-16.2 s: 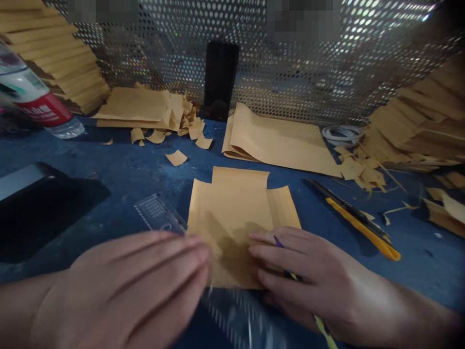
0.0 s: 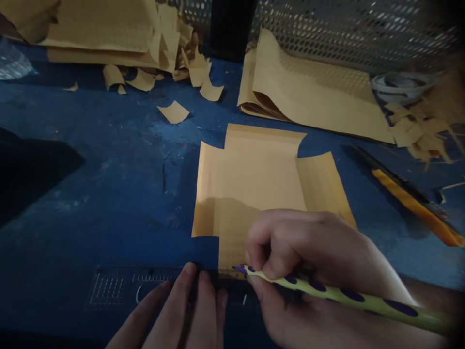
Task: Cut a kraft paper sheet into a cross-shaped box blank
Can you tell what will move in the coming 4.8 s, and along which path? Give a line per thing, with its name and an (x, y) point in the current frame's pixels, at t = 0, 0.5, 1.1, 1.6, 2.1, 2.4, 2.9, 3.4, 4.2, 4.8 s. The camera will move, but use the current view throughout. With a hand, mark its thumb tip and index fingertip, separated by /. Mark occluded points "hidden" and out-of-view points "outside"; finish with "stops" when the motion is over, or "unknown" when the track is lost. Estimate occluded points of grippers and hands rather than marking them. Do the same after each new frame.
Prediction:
cross-shaped kraft paper blank: (265, 199) (265, 199) (301, 216) (255, 197) (241, 259) (248, 271) (245, 258) (249, 251) stops
clear plastic ruler: hidden hidden (186, 308) (239, 229) (255, 237) (261, 240) (269, 261) (275, 257) (275, 256) (271, 252)
yellow-green pencil with purple dots: (352, 297) (398, 227) hidden (320, 319) outside outside hidden hidden outside outside
right hand: (266, 271)/(291, 276) (274, 251)/(310, 249) unknown

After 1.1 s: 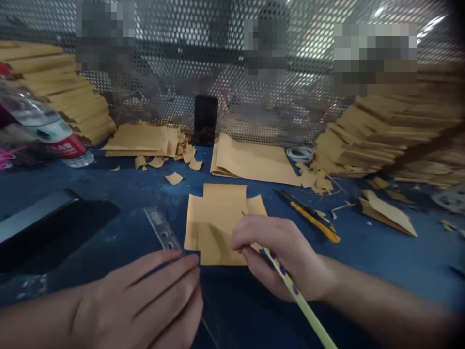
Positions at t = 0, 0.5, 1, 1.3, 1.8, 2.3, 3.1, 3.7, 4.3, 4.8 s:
cross-shaped kraft paper blank: (225, 223) (224, 225) (216, 264) (218, 268) (219, 265) (220, 258) stops
clear plastic ruler: (183, 271) (207, 235) (222, 247) (230, 254) (236, 269) (240, 265) stops
yellow-green pencil with purple dots: (288, 283) (272, 308) (278, 348) (293, 316) (352, 296) (327, 311) (312, 337) (311, 340) (310, 337) (314, 338)
left hand: (179, 303)/(197, 298) (211, 238)/(208, 226) unknown
right hand: (242, 249)/(236, 257) (243, 284)/(244, 269) (250, 335)/(264, 328) (253, 300)/(262, 293) (280, 252)/(269, 262) (293, 303)/(299, 314) (289, 332)/(304, 334) (292, 333)/(301, 329) (291, 331)/(301, 327) (287, 328)/(301, 325)

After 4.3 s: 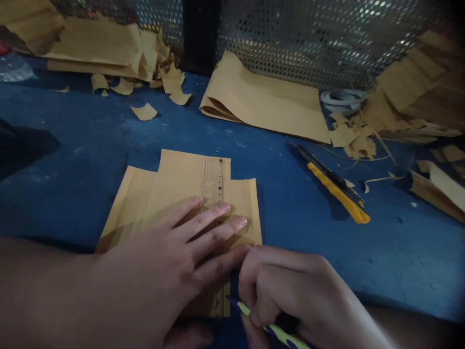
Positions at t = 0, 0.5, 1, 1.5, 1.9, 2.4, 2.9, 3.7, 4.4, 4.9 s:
yellow-green pencil with purple dots: (287, 339) (293, 342) (295, 344) (298, 341) (300, 342) (299, 340) (299, 341) outside (322, 333) (372, 335)
right hand: (260, 317)/(276, 328) (257, 312)/(277, 326) (257, 311)/(279, 324) (257, 305)/(277, 315) (254, 305)/(274, 317) (255, 305)/(274, 318) (253, 302)/(274, 318) (258, 318)/(277, 333) (261, 304)/(281, 314) (268, 304)/(293, 320)

